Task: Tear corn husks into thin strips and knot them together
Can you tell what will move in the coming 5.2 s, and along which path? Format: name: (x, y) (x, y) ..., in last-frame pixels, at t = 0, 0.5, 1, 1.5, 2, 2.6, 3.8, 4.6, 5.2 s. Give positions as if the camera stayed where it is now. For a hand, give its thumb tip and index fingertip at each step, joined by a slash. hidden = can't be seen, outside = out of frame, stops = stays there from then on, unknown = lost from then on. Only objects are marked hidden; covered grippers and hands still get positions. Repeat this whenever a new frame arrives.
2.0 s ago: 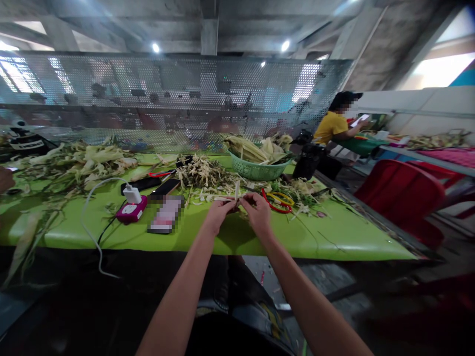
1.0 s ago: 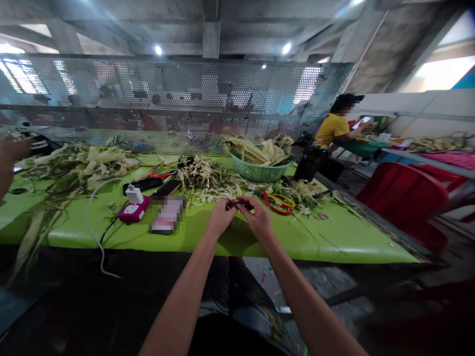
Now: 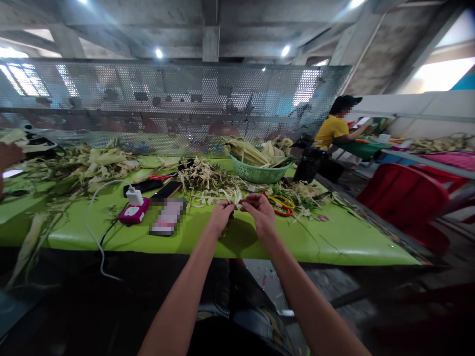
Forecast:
right hand: (245, 202)/(249, 198) (237, 207)/(236, 205) (239, 207)/(241, 205) (244, 204)/(246, 201) (243, 205)/(245, 204) (243, 205)/(246, 205) (238, 207)/(239, 207) (241, 206)/(243, 206) (236, 208)/(238, 204)

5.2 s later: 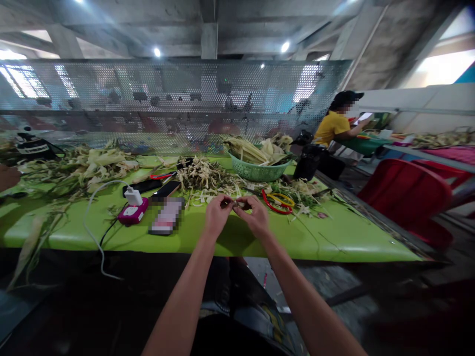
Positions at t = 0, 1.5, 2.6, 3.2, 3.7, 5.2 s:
left hand: (233, 204)/(233, 203) (233, 204)/(236, 206) (230, 201)/(232, 203) (239, 206)/(239, 211) (237, 209)/(239, 214) (237, 204)/(238, 200)
right hand: (235, 206)/(237, 203) (249, 198)/(246, 196) (244, 199)/(247, 206) (243, 201)/(244, 203) (246, 199)/(248, 192) (247, 198)/(246, 202)

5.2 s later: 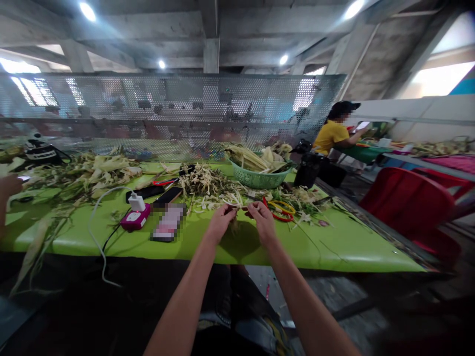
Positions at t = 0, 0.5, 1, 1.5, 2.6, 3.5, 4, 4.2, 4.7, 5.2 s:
left hand: (238, 211)/(239, 207) (237, 213)/(243, 208) (235, 207)/(237, 210) (239, 209)/(238, 212) (246, 216)/(246, 220) (238, 208)/(239, 210) (237, 208)/(238, 209) (236, 207)/(237, 206) (229, 204)/(236, 206) (234, 205)/(235, 208)
right hand: (248, 205)/(247, 209) (239, 210)/(240, 212) (242, 208)/(240, 211) (243, 207)/(246, 212) (248, 206)/(249, 206) (243, 206)/(243, 201) (242, 207)/(243, 212) (244, 206)/(247, 207) (239, 211)/(242, 210) (244, 207)/(240, 212)

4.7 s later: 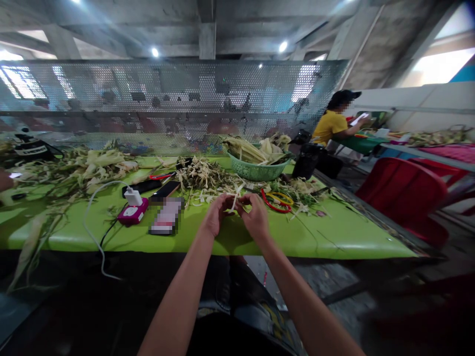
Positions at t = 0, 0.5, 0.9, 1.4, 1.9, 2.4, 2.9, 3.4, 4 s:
left hand: (227, 197)/(234, 198) (233, 197)/(234, 200) (232, 197)/(232, 199) (233, 198)/(233, 200) (236, 199)/(234, 200) (239, 202)/(236, 203) (245, 210)/(240, 210) (244, 209)/(244, 207) (237, 202)/(236, 203)
right hand: (238, 204)/(240, 202) (242, 199)/(239, 204) (235, 204)/(236, 207) (238, 204)/(238, 206) (239, 202)/(241, 206) (242, 201)/(242, 203) (245, 200)/(247, 203) (243, 202)/(245, 202) (247, 197)/(250, 189)

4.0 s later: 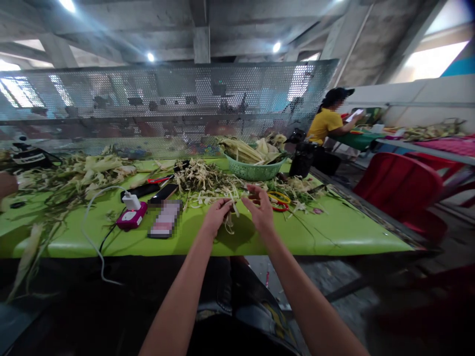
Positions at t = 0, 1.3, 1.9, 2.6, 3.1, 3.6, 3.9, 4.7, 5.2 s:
knotted corn husk strips: (233, 205) (235, 203) (231, 200) (231, 201) (230, 203) (229, 204) (227, 202) (231, 188) (236, 189)
left hand: (234, 203)/(233, 203) (233, 206)/(238, 199) (230, 201)/(226, 201) (232, 204)/(231, 200) (231, 205)/(231, 200) (231, 204)/(229, 200) (231, 201)/(229, 199) (231, 191)/(232, 187) (235, 193)/(236, 192)
right hand: (243, 197)/(246, 189) (236, 202)/(237, 208) (237, 213)/(235, 201) (234, 205)/(231, 203) (232, 206)/(230, 205) (234, 208)/(229, 201) (232, 205)/(227, 203) (233, 185)/(235, 189) (236, 187)/(239, 189)

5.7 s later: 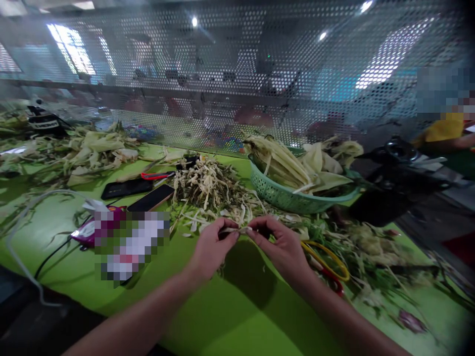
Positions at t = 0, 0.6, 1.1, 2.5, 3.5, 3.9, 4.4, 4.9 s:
knotted corn husk strips: (243, 230) (246, 233) (246, 235) (243, 235) (249, 233) (247, 231) (246, 229) (240, 243)
left hand: (239, 233)/(238, 230) (239, 240)/(244, 238) (239, 241)/(244, 237) (238, 236)/(239, 237) (243, 241)/(245, 236) (243, 240)/(241, 246) (222, 237)/(219, 216) (243, 247)/(242, 248)
right hand: (250, 229)/(250, 229) (252, 231)/(253, 234) (251, 233)/(253, 236) (246, 237)/(246, 237) (256, 223)/(259, 229) (256, 223)/(258, 228) (257, 224)/(260, 227) (247, 239)/(246, 241)

